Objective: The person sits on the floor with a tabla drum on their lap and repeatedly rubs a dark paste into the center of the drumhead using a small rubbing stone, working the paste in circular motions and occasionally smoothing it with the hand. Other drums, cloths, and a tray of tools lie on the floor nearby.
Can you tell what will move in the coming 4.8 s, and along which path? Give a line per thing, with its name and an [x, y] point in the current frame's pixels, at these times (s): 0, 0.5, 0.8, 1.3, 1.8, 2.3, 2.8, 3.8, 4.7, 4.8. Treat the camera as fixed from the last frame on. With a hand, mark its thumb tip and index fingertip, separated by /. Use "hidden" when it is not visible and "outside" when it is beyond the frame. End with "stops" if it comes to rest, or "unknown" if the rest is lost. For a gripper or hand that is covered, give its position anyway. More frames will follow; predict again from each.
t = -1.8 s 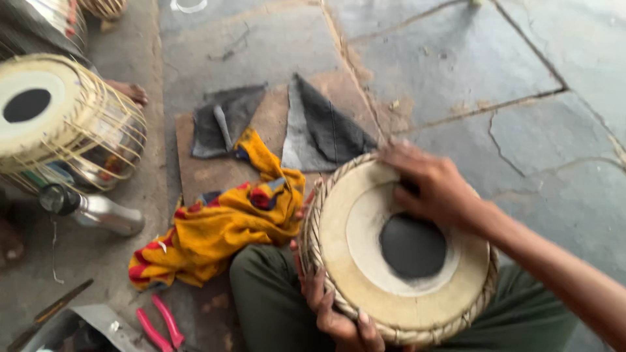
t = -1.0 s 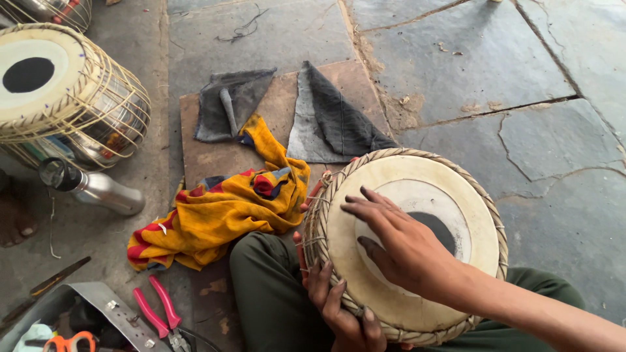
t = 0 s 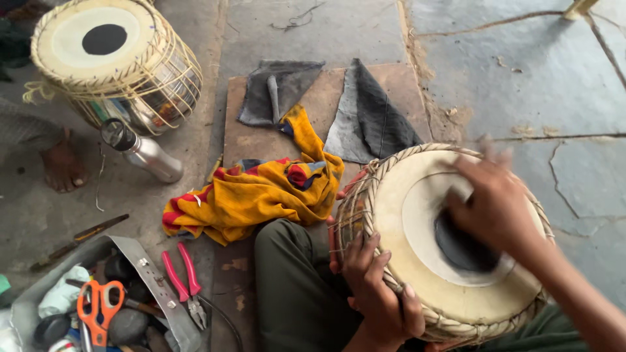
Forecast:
left hand: [408, 287]/[383, 252] [406, 284]/[382, 250] [404, 284]/[378, 250] [403, 283]/[377, 254] [385, 303]/[358, 272] [407, 289]/[377, 254] [402, 292]/[372, 260] [406, 286]/[381, 259] [402, 288]/[375, 265] [386, 302]/[359, 276]
right hand: [447, 202]/[442, 168] [428, 240]/[394, 224] [438, 218]/[419, 206] [453, 202]/[439, 182] [435, 224]/[420, 208] [440, 219]/[434, 200] [447, 214]/[438, 204] [429, 273]/[428, 271] [426, 237]/[407, 235] [463, 185]/[446, 178]

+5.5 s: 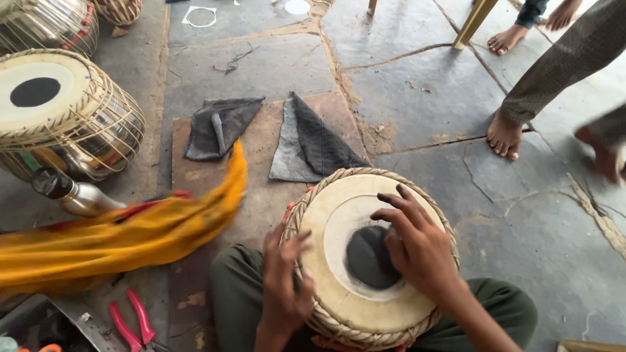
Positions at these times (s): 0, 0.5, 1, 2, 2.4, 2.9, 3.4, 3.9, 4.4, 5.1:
smooth black rubbing stone: hidden [362, 291] hidden hidden hidden hidden hidden hidden [352, 197] hidden
left hand: [318, 282]/[314, 250] [387, 306]/[370, 273] [388, 214]/[388, 208] [403, 288]/[417, 285] [383, 242]/[390, 235] [399, 289]/[402, 282] [410, 347]/[409, 338] [396, 274]/[387, 266] [400, 289]/[391, 282] [399, 309]/[388, 296]
right hand: [396, 234]/[383, 217] [399, 205]/[397, 174] [400, 211]/[393, 182] [399, 216]/[393, 186] [399, 214]/[390, 186] [401, 214]/[390, 185] [400, 217]/[390, 187] [395, 216]/[388, 187] stops

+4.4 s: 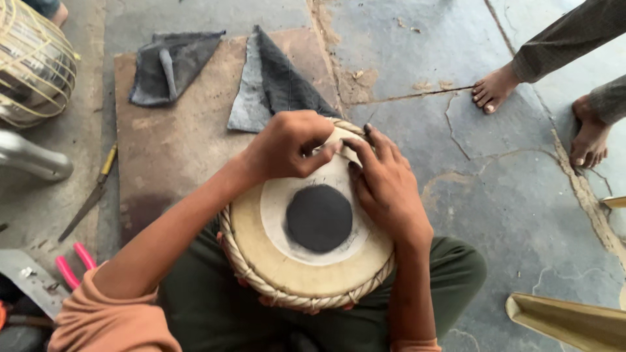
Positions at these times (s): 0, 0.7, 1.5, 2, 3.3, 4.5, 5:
smooth black rubbing stone: [311, 150] hidden hidden [314, 149] hidden hidden [340, 134]
left hand: [356, 247]/[347, 240] [350, 267]/[338, 255] [350, 239]/[363, 237] [343, 171]/[346, 162] [363, 263]/[388, 265] [363, 253]/[385, 254] [359, 170]/[367, 165]
right hand: [356, 171]/[350, 136] [355, 171]/[349, 140] [355, 170]/[349, 141] [363, 172]/[351, 139] [365, 173]/[356, 139] [380, 163]/[376, 133] [386, 162]/[380, 139]

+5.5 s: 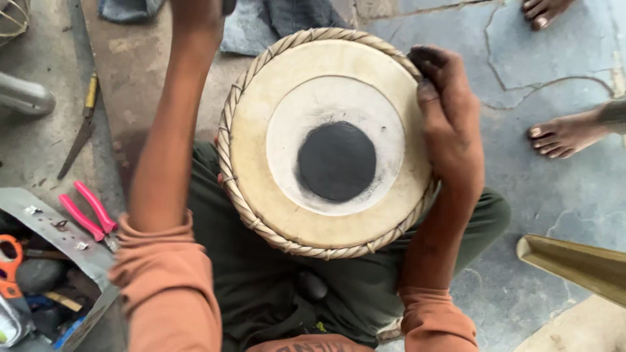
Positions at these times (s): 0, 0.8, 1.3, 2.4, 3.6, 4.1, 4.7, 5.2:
tabla drum with braided rim and orange lacing: [331, 143] [348, 151] [359, 151] [360, 153] [356, 159] [358, 161] [362, 160] [354, 156]
right hand: [424, 84]/[420, 52] [444, 262]/[536, 242] [362, 246]/[383, 193] [377, 283]/[434, 256] [378, 229]/[382, 185] [362, 238]/[358, 193] [340, 242]/[337, 190] [309, 230]/[294, 178]

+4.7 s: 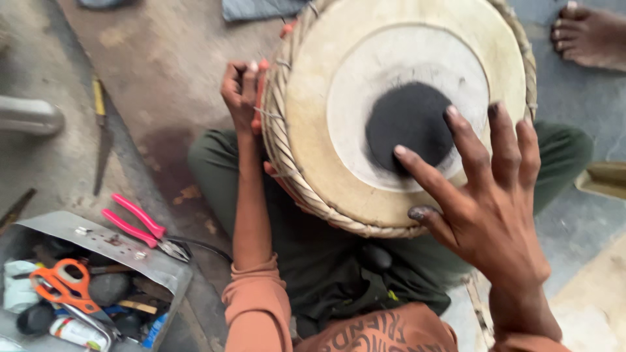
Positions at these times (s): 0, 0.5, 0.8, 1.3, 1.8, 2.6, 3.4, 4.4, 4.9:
tabla drum with braided rim and orange lacing: [397, 111] [387, 109] [384, 104] [383, 106] [378, 108] [379, 105] stops
left hand: [250, 64]/[252, 75] [252, 60]/[256, 70] stops
right hand: [408, 208]/[400, 154] [375, 203]/[358, 151] [358, 164]/[326, 124] [415, 179]/[422, 118] [437, 204]/[471, 142] [443, 182]/[438, 120] [460, 176]/[452, 102] [443, 180]/[441, 105] [439, 170]/[429, 102]

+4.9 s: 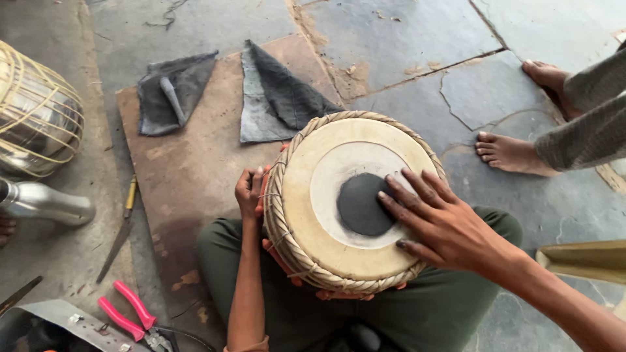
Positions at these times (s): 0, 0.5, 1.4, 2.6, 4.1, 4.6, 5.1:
tabla drum with braided rim and orange lacing: [355, 204] [357, 205] [353, 206] [337, 209] [336, 205] [334, 209] [333, 211]
smooth black rubbing stone: hidden hidden [235, 196] hidden [332, 140] hidden hidden
left hand: [257, 169]/[261, 178] [257, 169]/[261, 178] [221, 173]/[232, 172] [386, 201]/[398, 191] [356, 168]/[360, 166] [361, 213]/[364, 202] [391, 259]/[409, 238]
right hand: [399, 246]/[381, 196] [401, 242]/[379, 199] [419, 207]/[411, 161] [436, 138]/[430, 133] [415, 142]/[405, 146] [413, 145]/[404, 150] [410, 146]/[401, 150]

